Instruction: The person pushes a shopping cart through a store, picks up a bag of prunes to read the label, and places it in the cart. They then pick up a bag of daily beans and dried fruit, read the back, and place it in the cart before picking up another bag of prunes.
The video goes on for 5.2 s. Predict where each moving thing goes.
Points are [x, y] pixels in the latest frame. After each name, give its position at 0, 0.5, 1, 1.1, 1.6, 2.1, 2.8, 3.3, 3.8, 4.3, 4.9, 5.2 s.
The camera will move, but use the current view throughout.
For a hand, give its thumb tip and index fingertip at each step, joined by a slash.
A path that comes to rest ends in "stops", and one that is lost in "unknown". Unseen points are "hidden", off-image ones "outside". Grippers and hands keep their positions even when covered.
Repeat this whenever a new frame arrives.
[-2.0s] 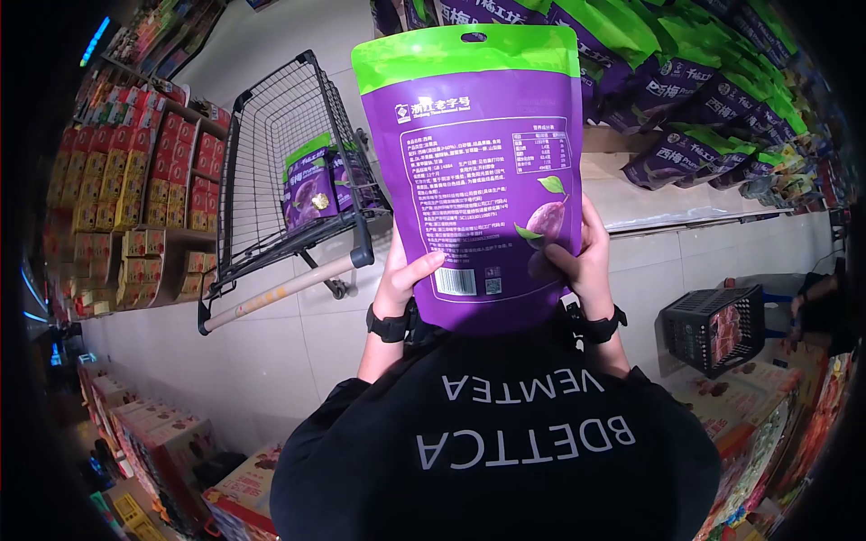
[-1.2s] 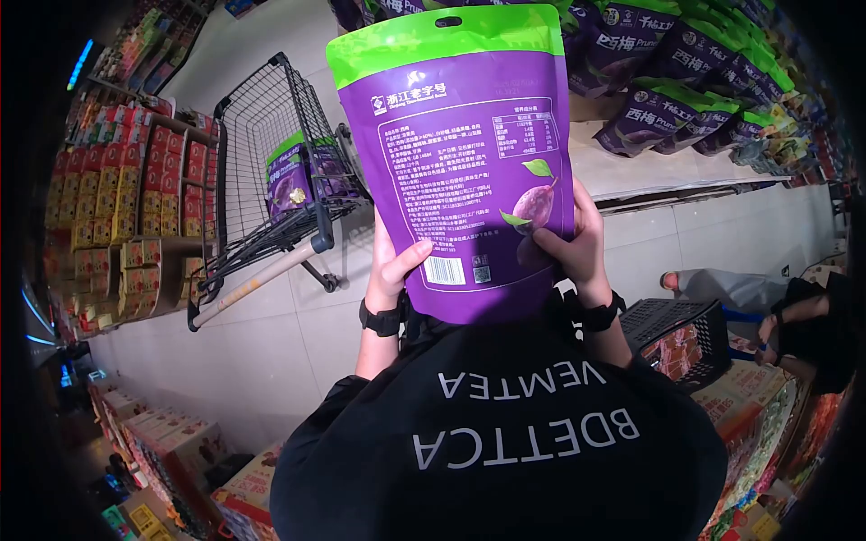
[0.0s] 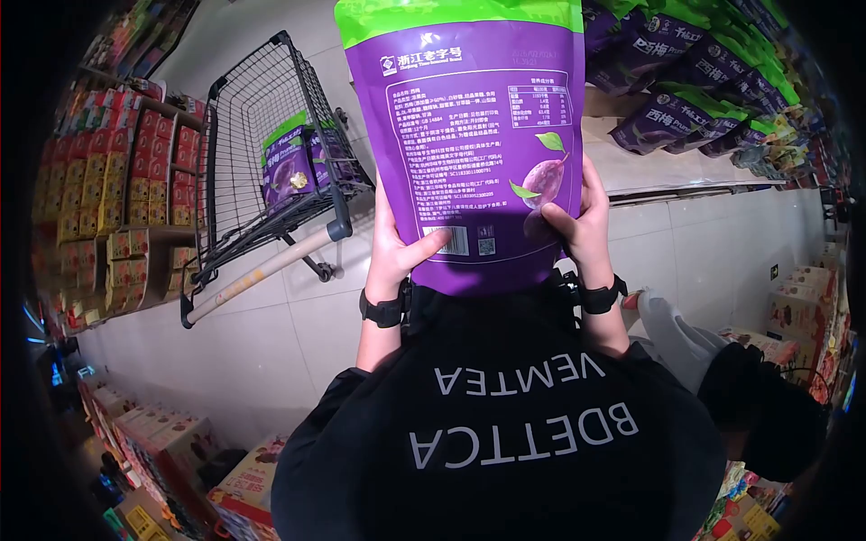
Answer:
purple and green prune bag: [474, 142] [464, 130] [468, 133] [467, 134] [469, 135] [466, 130] [461, 126] [463, 130] [480, 178] [433, 138] [385, 102] [392, 93]
left hand: [451, 232]/[397, 154] [442, 218]/[389, 145] [445, 223]/[390, 149] [445, 225]/[390, 149] [444, 226]/[391, 150] [440, 229]/[394, 153] [440, 227]/[394, 150] [442, 209]/[407, 156] [445, 191]/[406, 158] [421, 183]/[402, 168] [386, 162]/[346, 137] [390, 153]/[350, 128]
right hand: [544, 205]/[562, 144] [531, 193]/[552, 130] [536, 199]/[557, 135] [536, 199]/[557, 135] [536, 200]/[557, 137] [534, 198]/[552, 138] [527, 195]/[544, 138] [521, 184]/[535, 135] [518, 141]/[520, 101] [486, 134]/[484, 95] [448, 128]/[448, 102] [465, 130]/[464, 96]

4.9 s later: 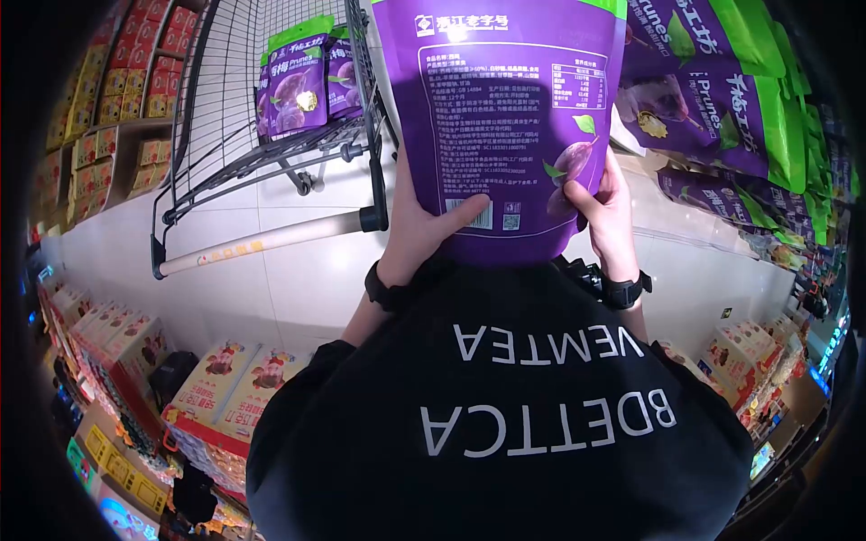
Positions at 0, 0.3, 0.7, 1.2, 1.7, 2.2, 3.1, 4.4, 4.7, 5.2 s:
purple and green prune bag: [501, 108] [491, 102] [475, 74] [356, 60] outside [287, 17] hidden [344, 140] stops
wire shopping cart: [281, 108] [281, 108] [281, 108] [281, 108] [281, 108] [281, 108] [281, 108] [271, 216] [283, 234] [318, 295]
left hand: [485, 202]/[428, 129] [500, 202]/[442, 125] [508, 191]/[419, 91] [508, 192]/[374, 148] [268, 248]/[184, 177] [169, 89]/[169, 72] unknown
right hand: [566, 186]/[573, 145] [580, 192]/[589, 141] [594, 195]/[606, 127] [572, 226]/[631, 147] [460, 153]/[420, 108] [202, 69]/[216, 59] unknown

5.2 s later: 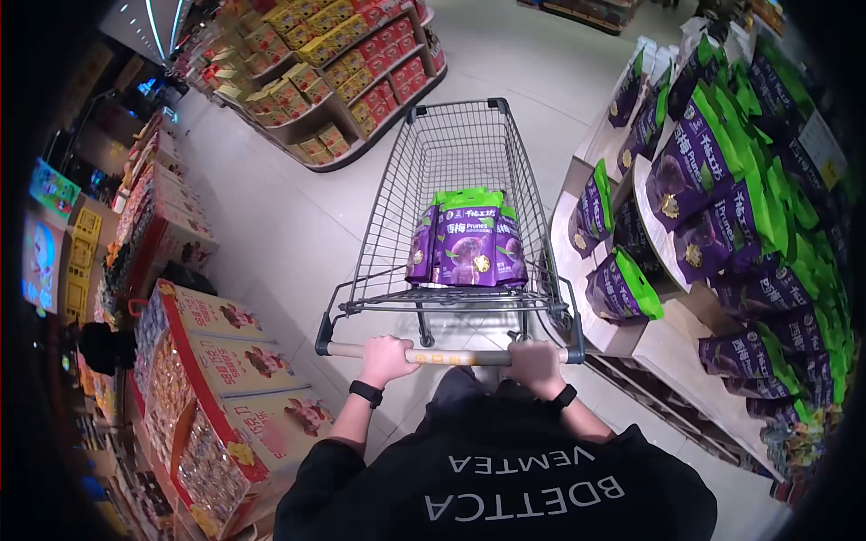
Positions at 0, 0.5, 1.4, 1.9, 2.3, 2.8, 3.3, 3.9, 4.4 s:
wire shopping cart: [460, 237] [443, 287] [499, 413] [521, 456] [540, 486] [611, 499] [655, 502] [661, 508] [713, 508]
left hand: [416, 360]/[405, 355] [435, 408]/[425, 399] [505, 503]/[490, 498] [542, 535]/[530, 529] outside outside outside outside [745, 509]/[751, 503]
right hand: [508, 366]/[517, 359] [528, 401]/[537, 391] [584, 471]/[587, 461] [615, 496]/[617, 488] [627, 520]/[630, 514] [653, 527]/[656, 521] [681, 530]/[683, 526] [685, 534]/[689, 527] [777, 476]/[780, 473]

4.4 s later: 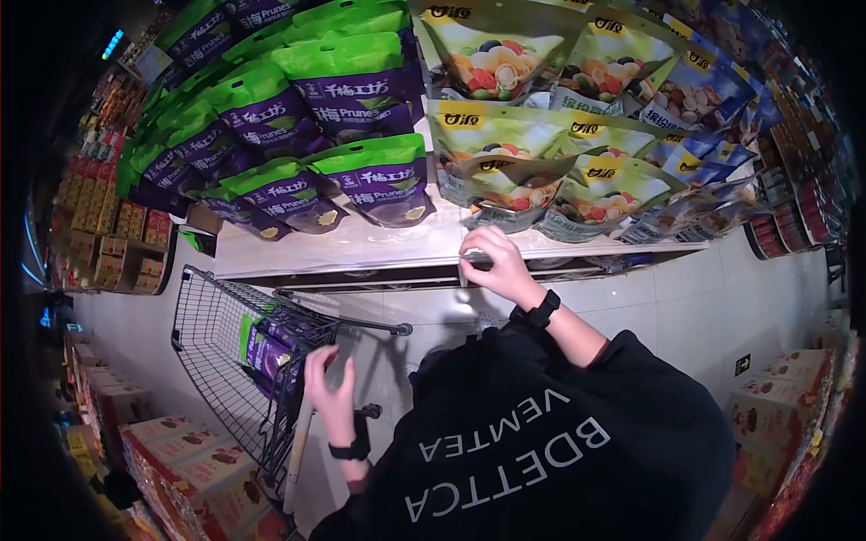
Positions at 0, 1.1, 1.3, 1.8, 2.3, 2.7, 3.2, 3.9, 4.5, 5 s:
light green beans and dried fruit bag: [498, 169] [454, 208] [446, 215] [461, 211] [462, 212] [456, 217] [455, 213] [452, 210] [504, 196] [431, 228]
left hand: [352, 363]/[335, 349] [410, 266]/[409, 244] [388, 272]/[400, 261] [403, 292]/[411, 277] [391, 290]/[399, 281] [382, 289]/[389, 287] [382, 289]/[389, 288] [381, 286]/[386, 287] [451, 323]/[431, 291] [463, 343]/[462, 301]
right hand: [465, 265]/[468, 256] [504, 275]/[512, 242] [497, 286]/[505, 250] [505, 284]/[516, 252] unknown

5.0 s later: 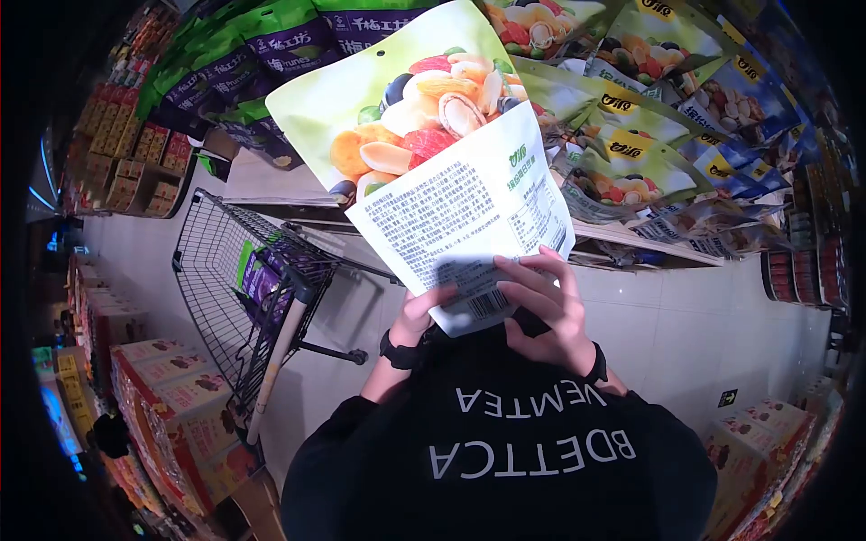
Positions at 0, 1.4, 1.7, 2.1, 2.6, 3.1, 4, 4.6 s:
light green beans and dried fruit bag: [436, 169] [424, 248] [408, 247] [413, 245] [428, 258] [421, 268] [421, 252] [410, 254]
left hand: [446, 294]/[454, 250] [395, 353]/[343, 279] [382, 355]/[329, 286] [389, 353]/[340, 287] [360, 345]/[347, 290] [348, 346]/[361, 348] [353, 338]/[360, 339] [345, 332]/[353, 320]
right hand: [516, 316]/[512, 271] [506, 306]/[505, 280] [514, 282]/[495, 265] [521, 280]/[494, 268] [537, 295]/[512, 274] [534, 302]/[504, 283] [532, 293]/[504, 273] [514, 299]/[498, 277]

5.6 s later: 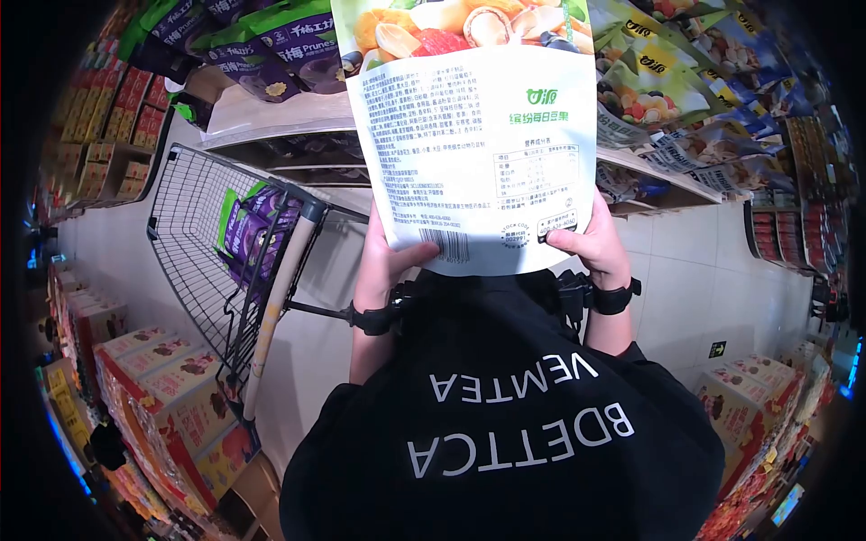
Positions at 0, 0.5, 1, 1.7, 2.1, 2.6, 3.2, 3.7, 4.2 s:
light green beans and dried fruit bag: [474, 101] [464, 109] [473, 137] [476, 110] [472, 108] [467, 109] [466, 98] [431, 93] [365, 78]
left hand: [438, 246]/[406, 184] [432, 257]/[398, 197] [439, 259]/[399, 190] [440, 231]/[414, 170] [440, 224]/[410, 170] [442, 216]/[411, 162] [448, 212]/[413, 157] [421, 207]/[386, 158] [381, 169]/[340, 145]
right hand: [549, 236]/[550, 172] [581, 173]/[562, 161] [582, 175]/[568, 178] [580, 155]/[564, 154] [579, 147]/[565, 149] [570, 172]/[560, 149] [554, 191]/[559, 151] [531, 178]/[535, 137] [476, 125]/[470, 93]

